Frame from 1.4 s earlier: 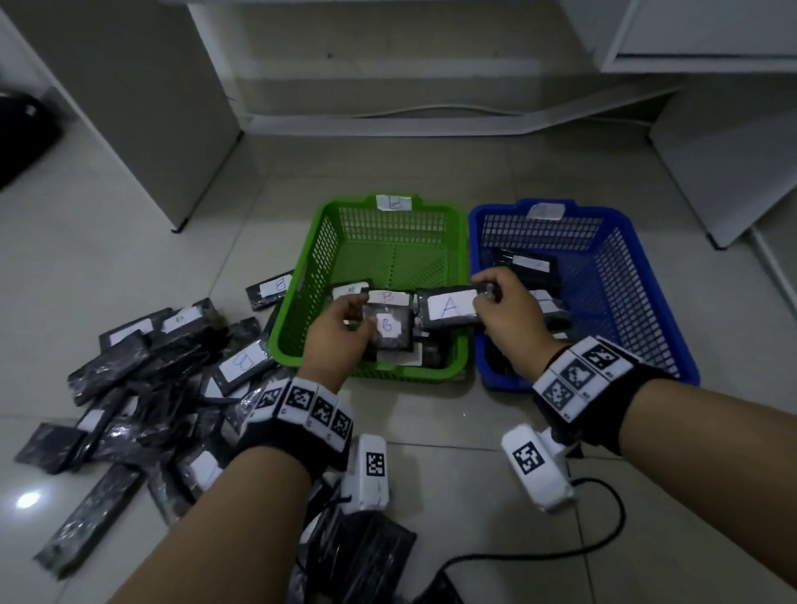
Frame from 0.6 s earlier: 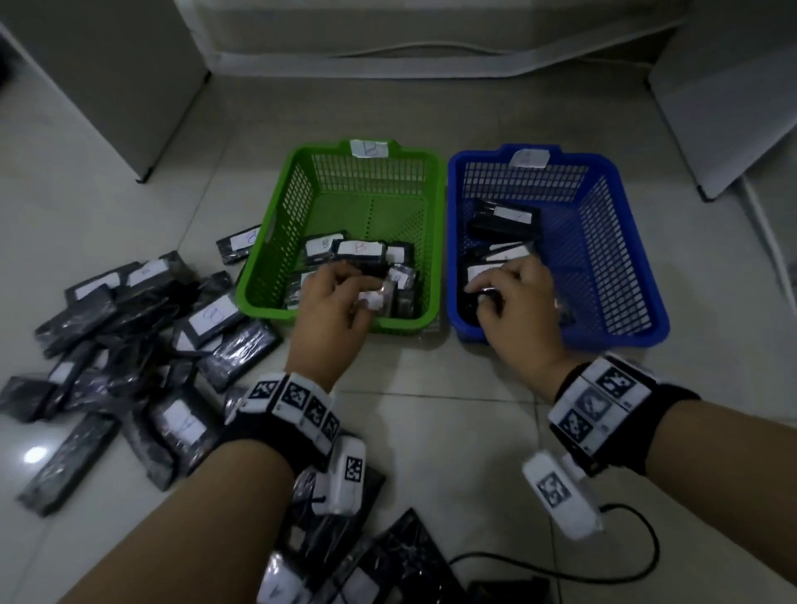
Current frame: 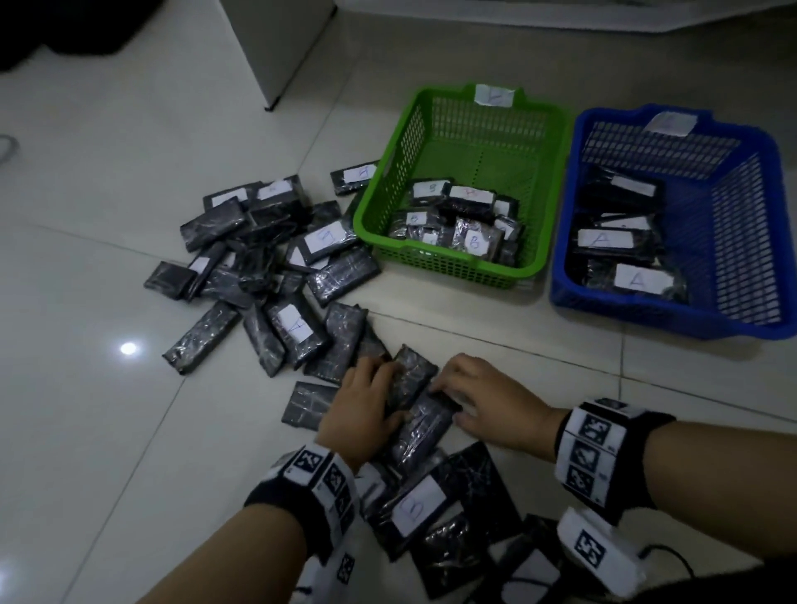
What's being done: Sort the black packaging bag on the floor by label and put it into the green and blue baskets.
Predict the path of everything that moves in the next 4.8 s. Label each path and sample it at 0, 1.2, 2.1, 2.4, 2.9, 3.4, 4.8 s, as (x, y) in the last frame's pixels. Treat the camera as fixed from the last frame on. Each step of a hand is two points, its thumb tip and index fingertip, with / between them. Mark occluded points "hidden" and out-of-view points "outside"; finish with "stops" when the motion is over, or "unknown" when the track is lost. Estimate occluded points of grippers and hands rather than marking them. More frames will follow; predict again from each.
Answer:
black bag labelled B: (408, 374) (414, 226) (443, 207) (433, 212) (411, 224) stops
long black bag labelled B: (423, 427) (490, 273) (481, 245) stops
black bag labelled B: (417, 504) (417, 504) (417, 504) (417, 504) (417, 504) (421, 482) (455, 249)
black bag labelled A: (479, 486) (479, 486) (479, 486) (479, 486) (479, 486) (479, 483) (538, 277)
left hand: (407, 417)/(402, 368) (428, 247)/(406, 197) (433, 233)/(423, 185) (413, 231)/(424, 198) (436, 378)/(434, 365) (435, 475)/(420, 451) (448, 256)/(442, 226)
right hand: (453, 413)/(429, 390) (515, 291)/(502, 279) (525, 252)/(503, 230) (526, 276)/(498, 268) (478, 466)/(463, 423) (476, 494)/(464, 436) (568, 286)/(563, 267)

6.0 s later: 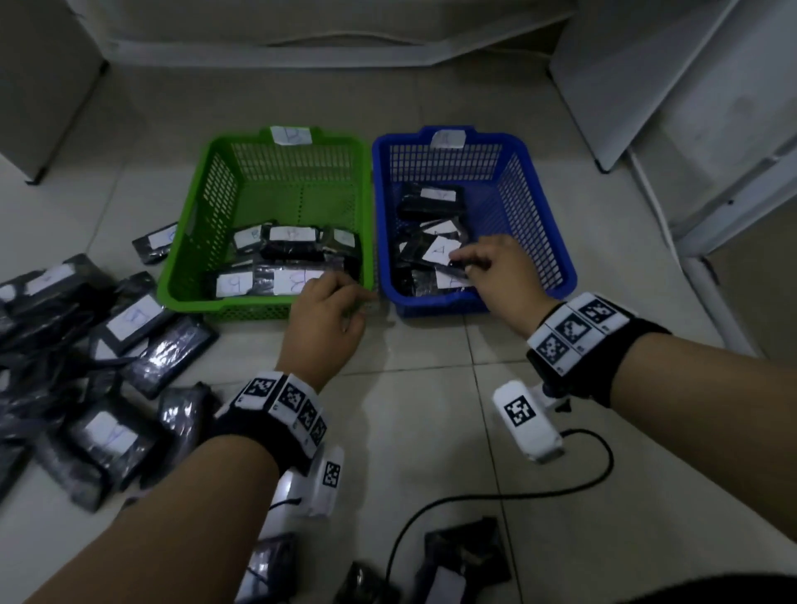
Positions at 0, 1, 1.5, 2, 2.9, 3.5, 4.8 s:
black bag labelled B: (445, 583) outside (408, 502) (369, 383) (237, 233) (235, 252) (235, 252)
small black bag with white label: (471, 548) (480, 553) (455, 468) (454, 354) (308, 229) (269, 260) (273, 255)
black bag with striped A label: (270, 568) (270, 568) hidden hidden hidden hidden (214, 454)
left hand: (357, 312)/(368, 301) (445, 592)/(440, 531) (401, 466)/(397, 455) (354, 357)/(335, 342) (217, 238)/(210, 215) (151, 271)/(168, 250) (238, 439)/(227, 439)
right hand: (475, 271)/(456, 259) (500, 531)/(482, 503) (462, 469)/(470, 453) (462, 373)/(460, 346) (336, 237)/(327, 222) (283, 269)/(280, 252) (317, 412)/(300, 424)

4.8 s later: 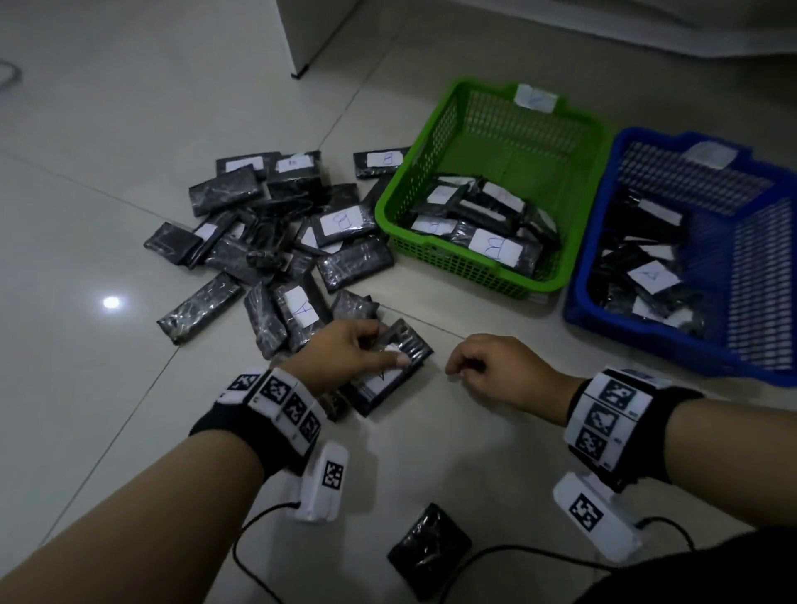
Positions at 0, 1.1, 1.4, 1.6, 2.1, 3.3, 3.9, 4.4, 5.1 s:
black bag with striped A label: (386, 365) (419, 321) (424, 283) (436, 266) (470, 207) (744, 311) (718, 319) stops
small black bag labelled A: (430, 549) (473, 405) (497, 336) (514, 300) (550, 225) hidden hidden hidden hidden
black bag labelled B: (354, 308) (354, 308) (354, 308) (354, 308) (354, 308) (354, 308) (354, 308) (354, 321) (331, 273)
small black bag with striped B label: (377, 348) (377, 348) (377, 348) (377, 348) (377, 348) (377, 348) (377, 348) (377, 348) (395, 327)
left hand: (410, 363)/(395, 358) (417, 319)/(415, 296) (425, 281)/(422, 261) (431, 276)/(428, 243) (461, 222)/(447, 192) (753, 322)/(744, 308) (553, 287)/(574, 270) (358, 349)/(342, 301) (325, 277)/(342, 255)
right hand: (466, 372)/(447, 374) (485, 423)/(471, 395) (521, 332)/(501, 337) (526, 307)/(521, 294) (566, 230)/(564, 224) outside/(784, 344) (631, 350)/(646, 299) (429, 350)/(404, 326) (415, 357)/(389, 332)

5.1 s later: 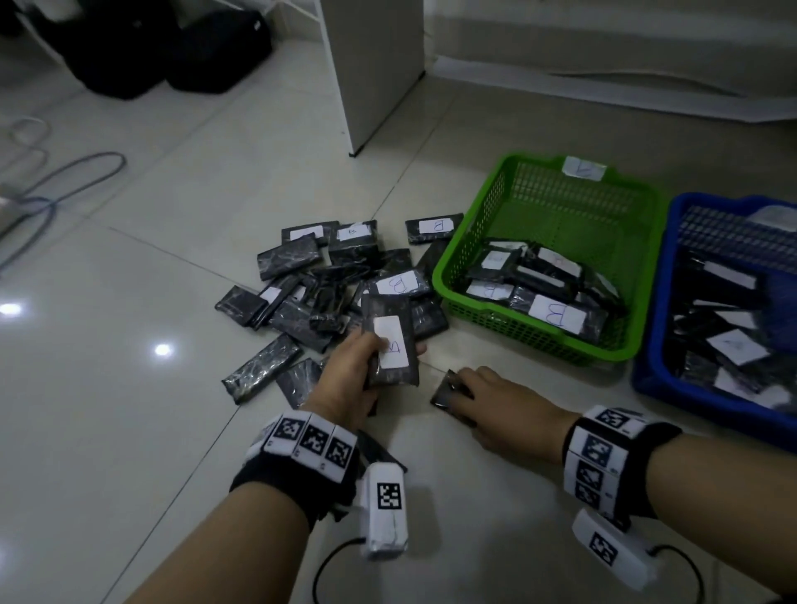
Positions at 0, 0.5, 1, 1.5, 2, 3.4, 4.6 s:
black bag labelled B: (391, 340) (432, 315) (473, 278) (487, 259) (476, 258) stops
small black bag with striped B label: (451, 394) (486, 356) (554, 277) (545, 255) stops
black bag labelled A: hidden hidden hidden hidden hidden (509, 276) (772, 371)
long black bag with white label: (427, 319) (427, 319) (427, 319) (427, 319) (427, 319) (553, 296) hidden
left hand: (386, 344)/(402, 323) (428, 322)/(416, 306) (471, 293)/(465, 260) (481, 291)/(481, 272) (404, 356)/(379, 318) (511, 310)/(476, 257) (606, 316)/(627, 306)
right hand: (474, 428)/(446, 399) (508, 334)/(496, 332) (584, 278)/(568, 266) (575, 291)/(558, 277) (475, 355)/(449, 341) (569, 299)/(567, 276) (708, 435)/(718, 382)

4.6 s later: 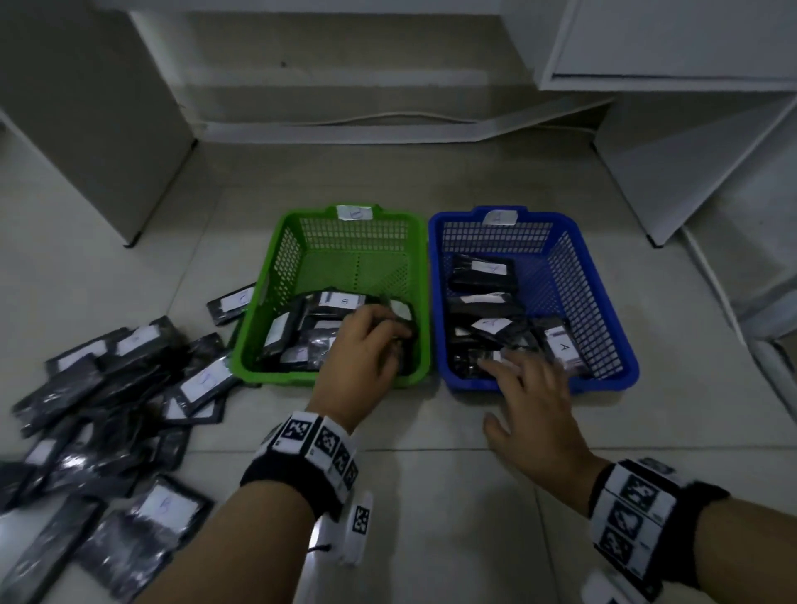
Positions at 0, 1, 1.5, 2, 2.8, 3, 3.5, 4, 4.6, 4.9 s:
black bag labelled B: (168, 511) (165, 501) (212, 397) (309, 293) (342, 295) (351, 295) stops
black bag with striped A label: (124, 552) (135, 537) (170, 498) (233, 388) (307, 317) (416, 272) (477, 288) (477, 288) hidden hidden
long black bag labelled B: (232, 598) (232, 598) (232, 598) (232, 598) hidden hidden hidden hidden outside (144, 479)
left hand: (394, 347)/(407, 333) (149, 546)/(108, 513) (163, 504)/(154, 486) (214, 417)/(207, 406) (279, 359)/(273, 337) (365, 371)/(363, 358) (428, 376)/(445, 358) (298, 402)/(314, 396) outside/(219, 555) (141, 500)/(146, 499)
right hand: (494, 417)/(491, 368) (168, 535)/(157, 469) (210, 403)/(199, 376) (300, 289)/(295, 276) (347, 298)/(348, 298) (450, 272)/(446, 274) (508, 294)/(512, 278) (388, 405)/(367, 383) (237, 450)/(205, 433) (213, 387)/(182, 366)

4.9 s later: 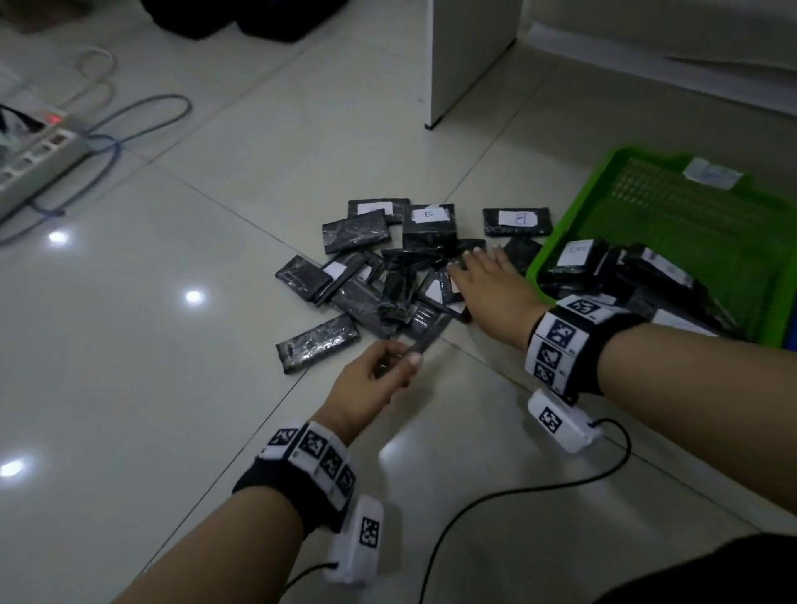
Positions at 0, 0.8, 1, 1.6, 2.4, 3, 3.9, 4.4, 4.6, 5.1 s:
long black bag labelled B: (421, 341) (462, 251) (532, 247) (625, 264) (619, 267) (619, 267) hidden hidden hidden hidden
black bag labelled B: (458, 281) (537, 253) (651, 249) (694, 277) (703, 273) stops
narrow black bag with small A label: hidden hidden hidden hidden (398, 287) (420, 281) (588, 249) outside outside outside
black bag labelled B: (438, 295) (438, 295) (438, 295) (438, 295) (438, 295) (457, 317) (634, 274) stops
left hand: (421, 358)/(412, 357) (459, 281)/(449, 266) (515, 277)/(517, 254) (605, 283)/(576, 266) (411, 315)/(407, 285) (381, 272)/(386, 283) (562, 261)/(551, 247) (746, 317)/(738, 291) (761, 407)/(795, 375) (737, 401)/(772, 386)
right hand: (479, 292)/(457, 259) (533, 282)/(548, 222) (637, 279)/(675, 231) (704, 292)/(706, 271) (501, 320)/(481, 311) (485, 341)/(467, 326) (657, 307)/(641, 283) outside outside outside

